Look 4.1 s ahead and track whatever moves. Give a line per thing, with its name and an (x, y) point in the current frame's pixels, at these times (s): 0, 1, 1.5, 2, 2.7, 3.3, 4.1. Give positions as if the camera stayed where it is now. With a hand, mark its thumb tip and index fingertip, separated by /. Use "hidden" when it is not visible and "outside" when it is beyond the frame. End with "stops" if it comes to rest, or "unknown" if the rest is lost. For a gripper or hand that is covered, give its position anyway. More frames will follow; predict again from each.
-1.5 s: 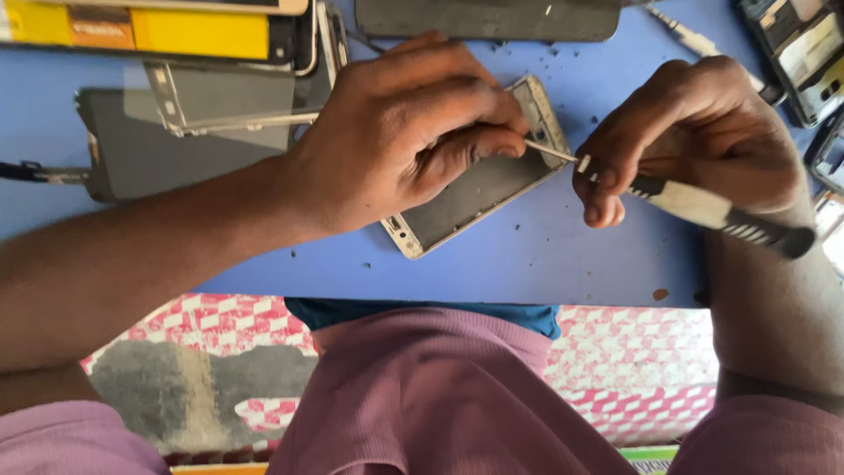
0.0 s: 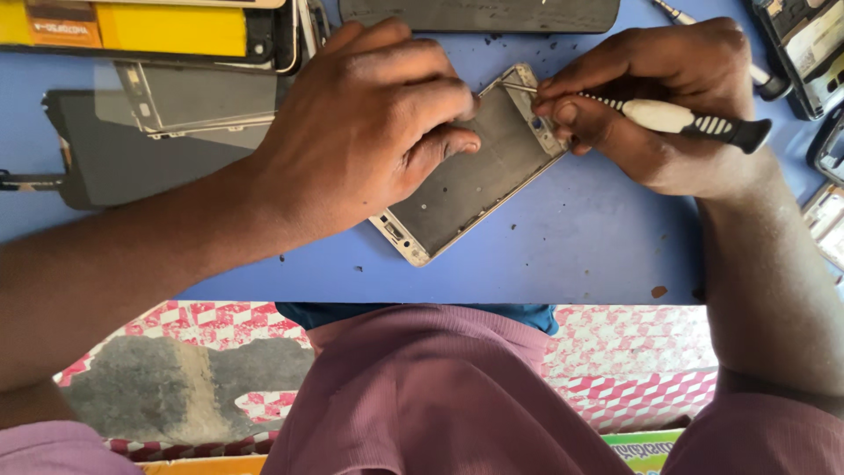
right hand: (558, 102)/(557, 92) (554, 101)/(561, 93) (560, 100)/(574, 93) (556, 100)/(562, 97) (556, 92)/(567, 88) (576, 93)/(579, 89) (558, 90)/(559, 97)

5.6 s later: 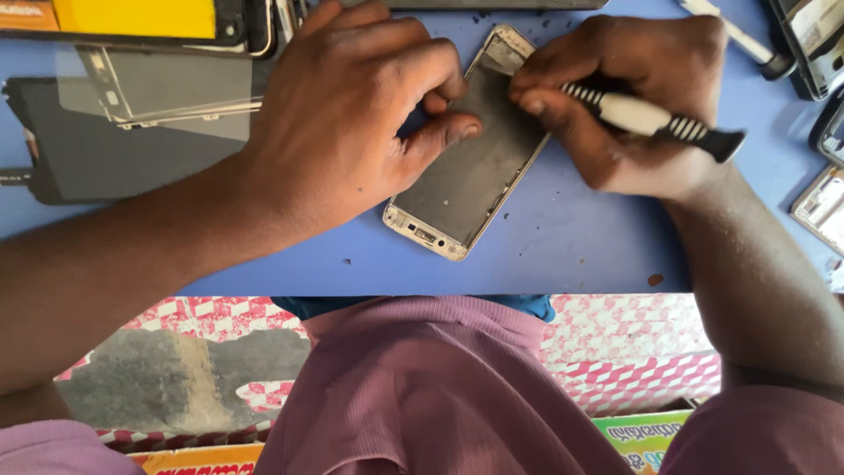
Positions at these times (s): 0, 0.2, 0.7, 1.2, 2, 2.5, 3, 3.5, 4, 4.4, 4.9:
gold smartphone frame: (472, 144) (477, 142) (479, 139) (475, 135) (473, 133) (475, 134) (476, 135) (474, 134) (476, 134) (482, 139) (480, 125)
black and white screwdriver: (620, 111) (613, 120) (605, 128) (609, 117) (587, 144) (596, 123) (584, 136) (585, 122) (580, 135) (588, 143) (604, 117)
left hand: (474, 130)/(436, 105) (469, 130)/(434, 109) (472, 122)/(437, 103) (472, 123)/(437, 98) (470, 118)/(433, 101) (466, 120)/(432, 99) (468, 118)/(429, 103) (467, 119)/(428, 104) (473, 114)/(428, 104) (475, 121)/(444, 99) (456, 151)/(418, 94)
right hand: (544, 90)/(549, 90) (539, 88)/(548, 88) (525, 110)/(539, 103) (534, 88)/(545, 80) (518, 103)/(529, 102) (536, 81)/(538, 77) (514, 95)/(530, 94) (539, 84)/(537, 84) (518, 97)/(525, 97) (524, 110)/(527, 107) (545, 75)/(541, 75)

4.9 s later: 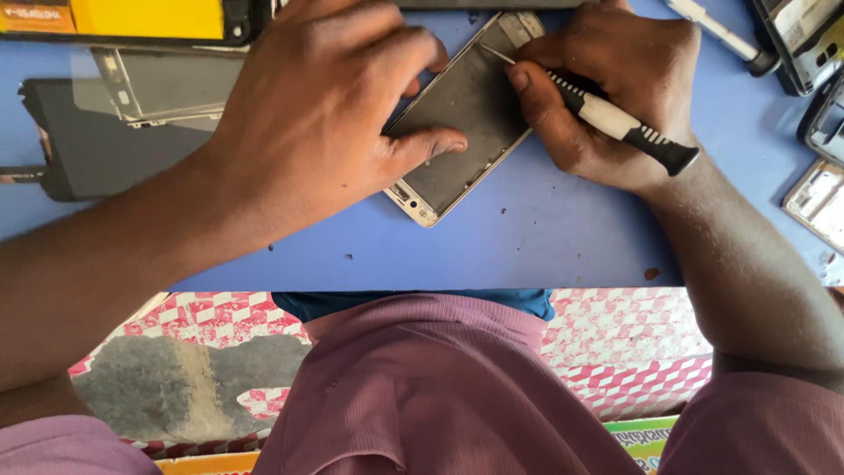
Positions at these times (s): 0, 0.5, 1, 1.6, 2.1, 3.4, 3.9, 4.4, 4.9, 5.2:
gold smartphone frame: (468, 119) (472, 109) (469, 107) (474, 108) (472, 106) (482, 109) stops
black and white screwdriver: (592, 110) (604, 103) (606, 103) (613, 103) (601, 107) (637, 90) (640, 87) (620, 97) (606, 106) (640, 91)
left hand: (445, 146)/(405, 88) (450, 142)/(415, 86) (449, 139)/(420, 80) (457, 140)/(432, 83) (462, 138)/(438, 81) (470, 136)/(443, 81) (468, 137)/(454, 73) (472, 140)/(452, 72) (462, 139)/(450, 71) (468, 139)/(444, 79)
right hand: (533, 69)/(528, 70) (553, 63)/(550, 63) (552, 63)/(555, 67) (560, 54)/(561, 61) (552, 61)/(546, 72) (571, 43)/(567, 67) (573, 40)/(568, 67) (551, 52)/(562, 74) (529, 67)/(538, 77) (574, 48)/(567, 65)

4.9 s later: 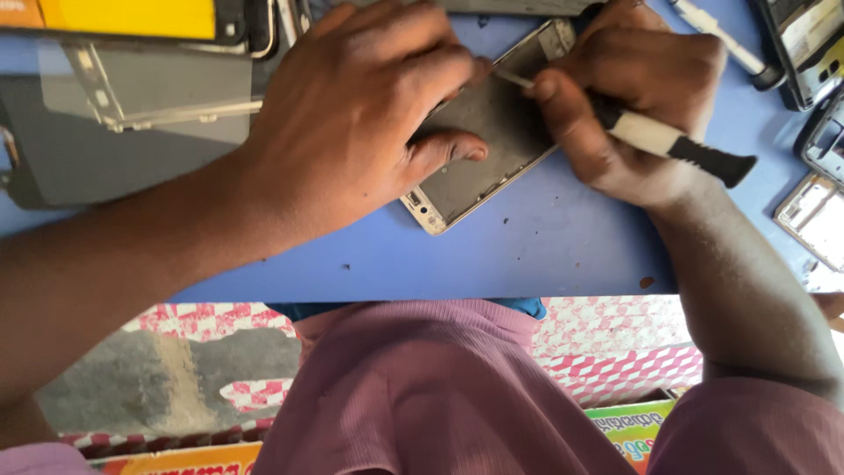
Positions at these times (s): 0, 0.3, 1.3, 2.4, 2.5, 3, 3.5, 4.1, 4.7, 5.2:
gold smartphone frame: (496, 124) (496, 124) (497, 123) (502, 126) (501, 126) (492, 125) (497, 131) (493, 129) (492, 131) (488, 141)
black and white screwdriver: (629, 127) (665, 111) (642, 114) (659, 107) (653, 110) (618, 127) (640, 119) (615, 129) (604, 133) (603, 134)
left hand: (467, 157)/(459, 83) (475, 158)/(452, 92) (481, 159)/(467, 90) (483, 165)/(464, 96) (483, 162)/(470, 92) (480, 162)/(459, 93) (484, 171)/(461, 99) (481, 166)/(451, 100) (484, 172)/(448, 109) (478, 179)/(436, 113)
right hand: (545, 79)/(553, 89) (594, 59)/(584, 77) (571, 71)/(568, 81) (583, 51)/(591, 79) (576, 55)/(585, 86) (538, 77)/(546, 97) (560, 71)/(562, 92) (542, 79)/(542, 95) (529, 89)/(534, 95) (528, 97)/(528, 100)

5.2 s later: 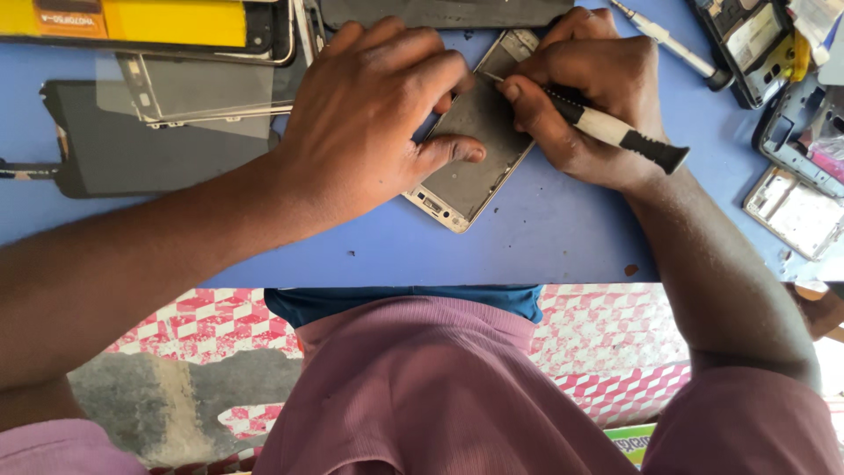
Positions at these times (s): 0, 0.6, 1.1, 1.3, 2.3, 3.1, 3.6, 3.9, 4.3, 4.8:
gold smartphone frame: (487, 128) (489, 121) (494, 118) (493, 116) (505, 115) stops
black and white screwdriver: (588, 121) (599, 111) (592, 116) (591, 119) (610, 106) (594, 120) (609, 105) (606, 107) (595, 117) (592, 116)
left hand: (478, 164)/(440, 104) (452, 185)/(468, 81) (426, 212)/(473, 90) (429, 209)/(473, 93) (435, 203)/(485, 87) (441, 202)/(485, 86) (443, 198)/(483, 89) (444, 199)/(482, 92) (443, 194)/(485, 86) (444, 197)/(489, 85)
right hand: (520, 91)/(520, 94) (533, 71)/(535, 80) (530, 79)/(532, 79) (528, 83)/(530, 87) (543, 69)/(552, 83) (527, 90)/(532, 93) (545, 67)/(551, 83) (537, 71)/(545, 84) (527, 81)/(533, 92) (527, 81)/(531, 89)

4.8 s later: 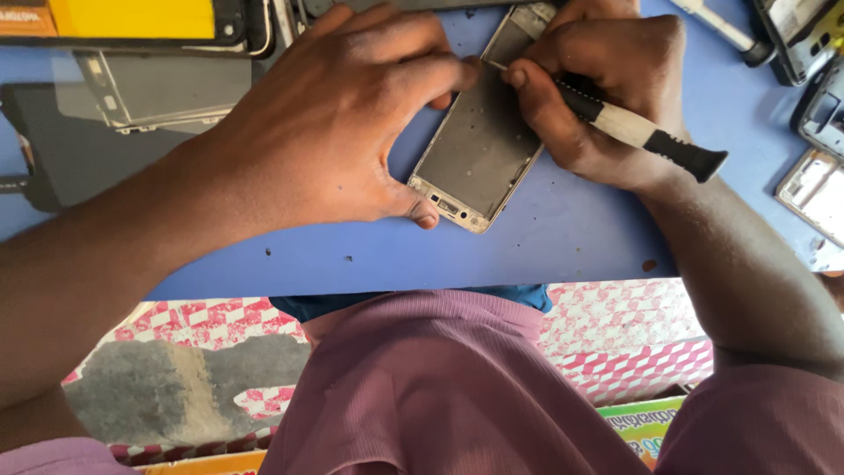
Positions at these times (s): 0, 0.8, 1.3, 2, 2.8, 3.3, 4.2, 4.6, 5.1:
black and white screwdriver: (608, 119) (607, 116) (605, 115) (603, 115) (612, 104) (610, 105) (613, 102) (614, 101) (604, 112)
left hand: (423, 224)/(473, 85) (421, 221)/(467, 84) (423, 221)/(467, 83) (427, 217)/(473, 75) (429, 212)/(470, 75) (433, 208)/(471, 81) (433, 209)/(464, 79) (441, 203)/(472, 81) (442, 202)/(467, 84)
right hand: (525, 75)/(529, 85) (518, 66)/(530, 83) (521, 68)/(524, 85) (521, 65)/(529, 81) (536, 54)/(540, 77) (527, 56)/(536, 78) (535, 52)/(543, 78) (539, 52)/(540, 81) (512, 72)/(521, 78)

